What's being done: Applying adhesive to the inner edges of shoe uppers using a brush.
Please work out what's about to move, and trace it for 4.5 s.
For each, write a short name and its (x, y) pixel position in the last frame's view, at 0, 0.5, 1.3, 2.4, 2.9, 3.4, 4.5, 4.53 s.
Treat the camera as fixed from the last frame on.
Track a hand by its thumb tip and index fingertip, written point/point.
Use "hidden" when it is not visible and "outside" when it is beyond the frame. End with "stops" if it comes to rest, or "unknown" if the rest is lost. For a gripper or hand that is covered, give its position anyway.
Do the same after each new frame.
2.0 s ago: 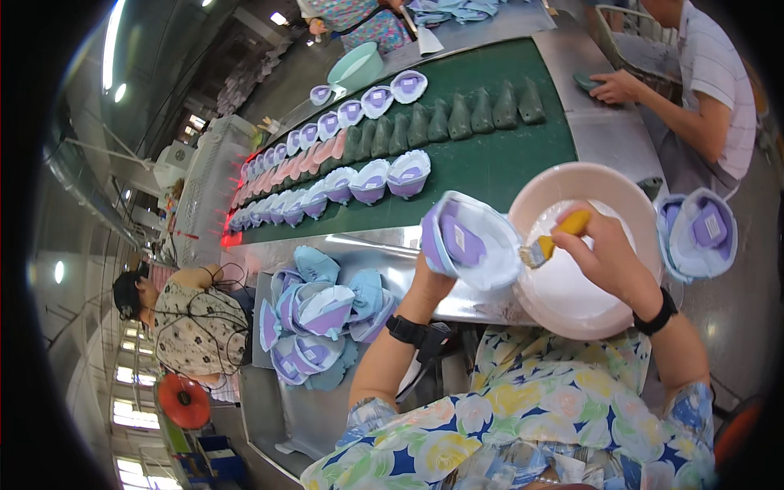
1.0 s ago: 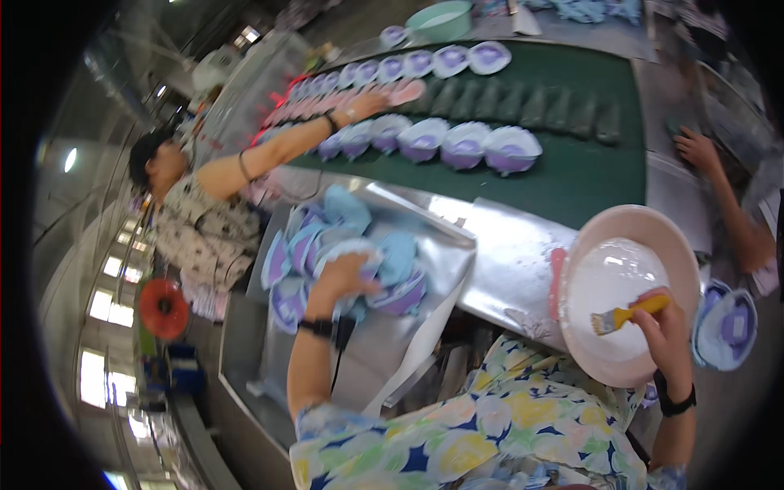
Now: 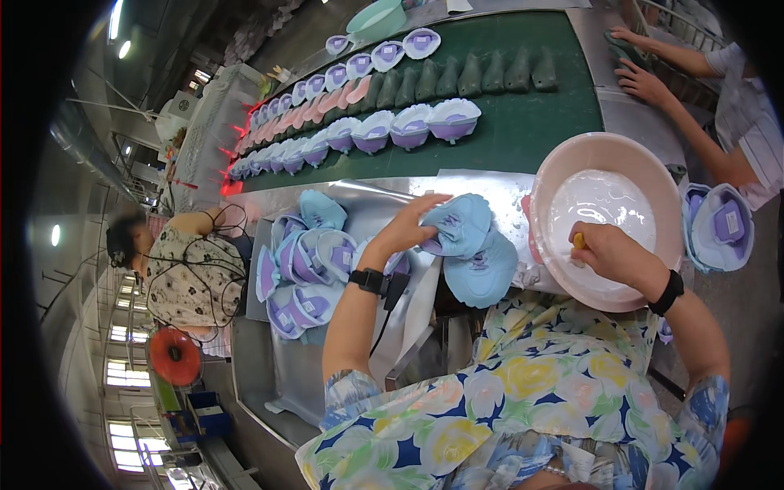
yellow-handled brush: (578, 243) (594, 231) (645, 169) (608, 235) (638, 208) (636, 210) (613, 207) (610, 207)
blue and purple shoe upper: (457, 225) (460, 229) (543, 188) (564, 262) (559, 227) (525, 188) (505, 112) (505, 112)
blue and purple shoe upper: (480, 269) (480, 269) (480, 269) (480, 269) (480, 269) (480, 269) (479, 211) (479, 208)
left hand: (435, 235)/(449, 197) (433, 233)/(442, 215) (534, 211)/(529, 166) (558, 213)/(578, 207) (547, 197)/(561, 187) (519, 203)/(506, 161) (455, 217)/(444, 196) (458, 217)/(449, 193)
right hand: (577, 255)/(578, 242) (591, 238)/(594, 225) (644, 169)/(651, 164) (605, 254)/(614, 231) (643, 203)/(644, 193) (640, 226)/(641, 207) (619, 209)/(621, 200) (613, 212)/(615, 202)

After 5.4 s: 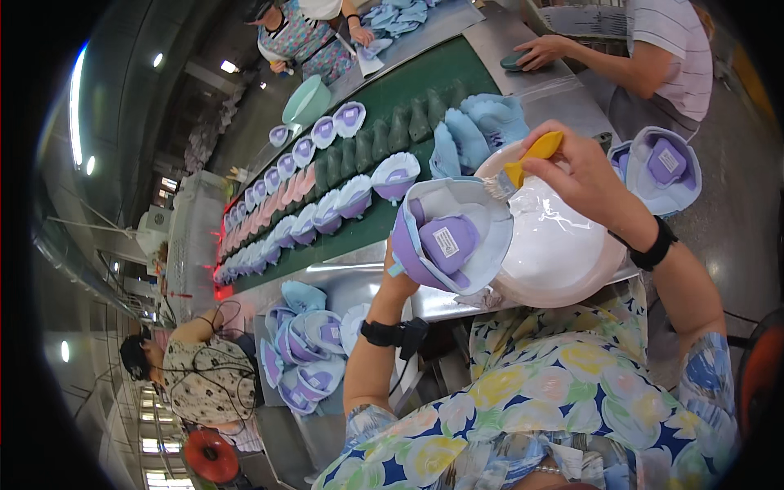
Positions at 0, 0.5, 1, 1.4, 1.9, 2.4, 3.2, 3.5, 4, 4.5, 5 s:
yellow-handled brush: (523, 165) (524, 218) (517, 219) (503, 204) (486, 222) (535, 201) (559, 227) (571, 220) (588, 220) (599, 226) (588, 236)
blue and purple shoe upper: (451, 234) (449, 224) (468, 260) (488, 274) (482, 273) (474, 257) (397, 238) (415, 221) (400, 198) stops
bunch of blue shoe uppers: (478, 132) (478, 132) (478, 132) (478, 132) (478, 132) (478, 132) (478, 132) (478, 132) (478, 132) (491, 114) (310, 142)
left hand: (436, 243)/(433, 220) (431, 237)/(407, 213) (450, 242)/(473, 235) (452, 244)/(483, 231) (457, 238)/(491, 232) (448, 237)/(464, 218) (389, 254)/(379, 242) (406, 242)/(384, 220) (476, 145)/(441, 110) (493, 150)/(473, 141) (314, 188)/(285, 178)
right hand: (531, 163)/(535, 150) (527, 200)/(534, 202) (524, 234)/(522, 210) (505, 214)/(508, 195) (501, 236)/(496, 214) (537, 212)/(534, 195) (573, 229)/(567, 215) (587, 222)/(581, 209) (598, 229)/(597, 213) (609, 235)/(610, 218) (599, 242)/(597, 227)

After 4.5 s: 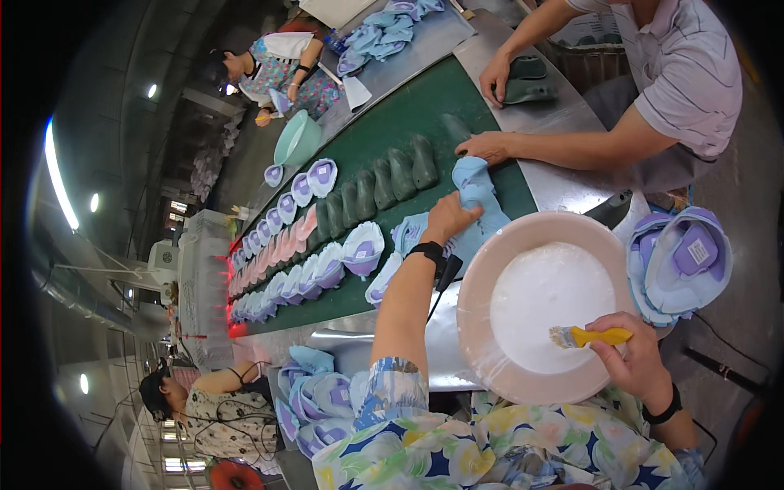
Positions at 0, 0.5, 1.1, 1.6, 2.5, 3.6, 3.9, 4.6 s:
yellow-handled brush: (589, 336) (575, 347) (571, 352) (570, 344) (560, 356) (512, 328) (554, 319) (544, 327)
blue and purple shoe upper: (383, 281) (383, 281) (392, 285) (361, 281) stops
bunch of blue shoe uppers: (459, 214) (250, 325) (318, 420) (318, 420) hidden hidden hidden hidden
blue and purple shoe upper: hidden hidden hidden hidden (330, 382) (406, 359) (387, 355) (468, 395)
left hand: (479, 206)/(457, 195) (284, 309)/(254, 304) (434, 295)/(426, 263) (375, 345)/(354, 330) (339, 365)/(333, 360) (403, 342)/(410, 323) (386, 346)/(376, 325) (443, 345)/(430, 326)
right hand: (600, 344)/(602, 328) (587, 353)/(586, 339) (583, 358)/(583, 343) (585, 348)/(582, 335) (576, 357)/(570, 345) (519, 331)/(521, 321) (552, 329)/(552, 318) (545, 320)/(556, 308)

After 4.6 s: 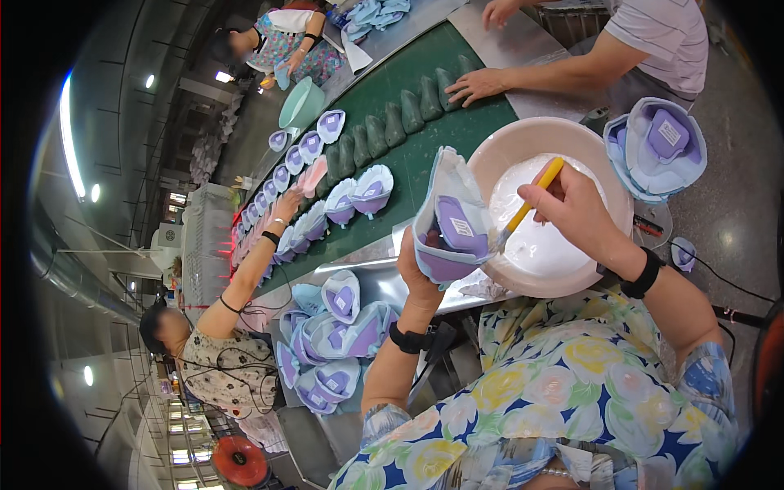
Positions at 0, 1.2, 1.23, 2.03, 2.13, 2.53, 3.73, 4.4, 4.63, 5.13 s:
yellow-handled brush: (527, 205) (526, 211) (528, 209) (565, 202) (571, 201) (565, 214) (528, 238) (549, 154) (544, 188) (554, 182)
blue and purple shoe upper: (451, 220) (475, 250) (470, 247) (385, 188) (385, 175) (373, 178) stops
blue and purple shoe upper: (342, 295) (342, 295) (342, 295) (342, 295) (342, 295) (347, 292) (436, 265) (472, 218) (470, 210) (475, 242)
left hand: (434, 240)/(422, 218) (464, 234)/(482, 222) (462, 235)/(478, 221) (401, 204)/(392, 193) (401, 193)/(385, 179) (339, 288)/(308, 286) (429, 270)/(429, 254) (444, 234)/(437, 205) (442, 233)/(428, 208) (448, 228)/(466, 217)
right hand: (525, 191)/(537, 190) (526, 220)/(522, 205) (529, 216)/(525, 201) (581, 198)/(576, 184) (586, 196)/(581, 183) (579, 203)/(572, 195) (533, 248)/(530, 239) (544, 157)/(554, 144) (545, 178)/(557, 174) (565, 190)/(563, 169)

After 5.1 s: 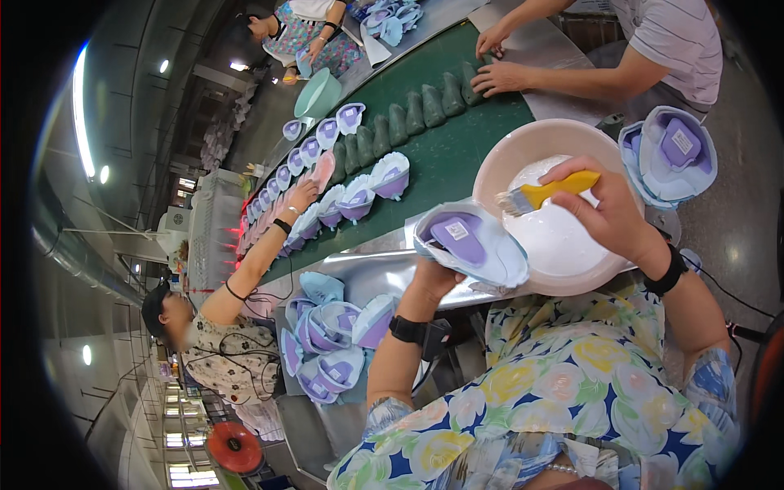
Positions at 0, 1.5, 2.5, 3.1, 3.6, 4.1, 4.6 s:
yellow-handled brush: (546, 192) (588, 202) (530, 219) (571, 206) (539, 156) (557, 190) (600, 194)
blue and purple shoe upper: (470, 245) (425, 166) (396, 165) stops
blue and purple shoe upper: hidden (381, 326) (391, 233) (451, 253) (479, 237) (471, 216) (435, 178)
left hand: (448, 230)/(466, 221) (416, 183)/(406, 175) (367, 264)/(364, 240) (449, 263)/(458, 245) (460, 239)/(457, 214) (460, 228)/(445, 203) (428, 188)/(422, 178)
right hand: (556, 200)/(555, 180) (601, 199)/(598, 188) (533, 221)/(532, 208) (578, 206)/(578, 196) (547, 164)/(544, 146) (554, 188)/(570, 180) (608, 184)/(612, 175)

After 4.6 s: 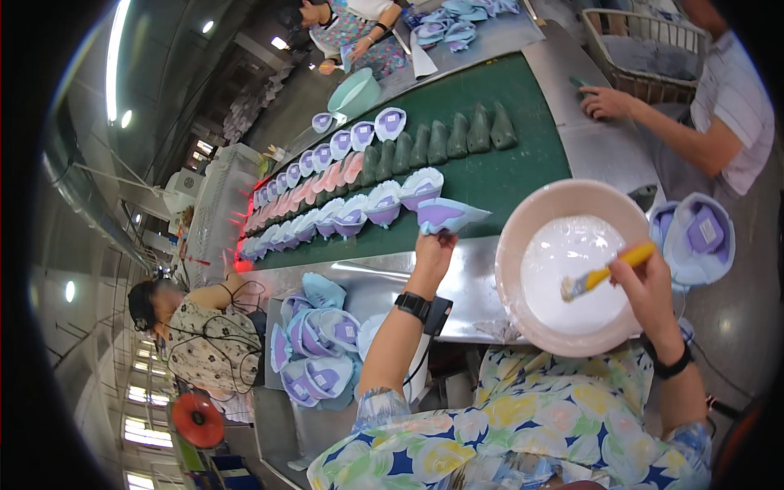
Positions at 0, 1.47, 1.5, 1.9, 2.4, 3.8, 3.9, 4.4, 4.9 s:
yellow-handled brush: (605, 272) (555, 272) (553, 274) (580, 277) (594, 215) (571, 280) (551, 291) (606, 264) (602, 247)
blue and purple shoe upper: (450, 216) (451, 195) stops
blue and purple shoe upper: (374, 334) (446, 303) (445, 304) (449, 295) (490, 267) (517, 307) (530, 326) (526, 295) (523, 280)
left hand: (441, 223)/(437, 212) (429, 322)/(421, 311) (428, 321)/(420, 308) (431, 297)/(435, 267) (466, 273)/(464, 246) (511, 273)/(533, 265) (520, 278)/(545, 273) (521, 280)/(531, 254) (516, 273)/(521, 240)
right hand: (616, 265)/(621, 256) (558, 274)/(562, 262) (555, 278)/(558, 266) (580, 285)/(581, 274) (605, 218)/(606, 204) (576, 296)/(580, 274) (555, 307)/(556, 285) (604, 265)/(607, 253) (602, 270)/(602, 251)

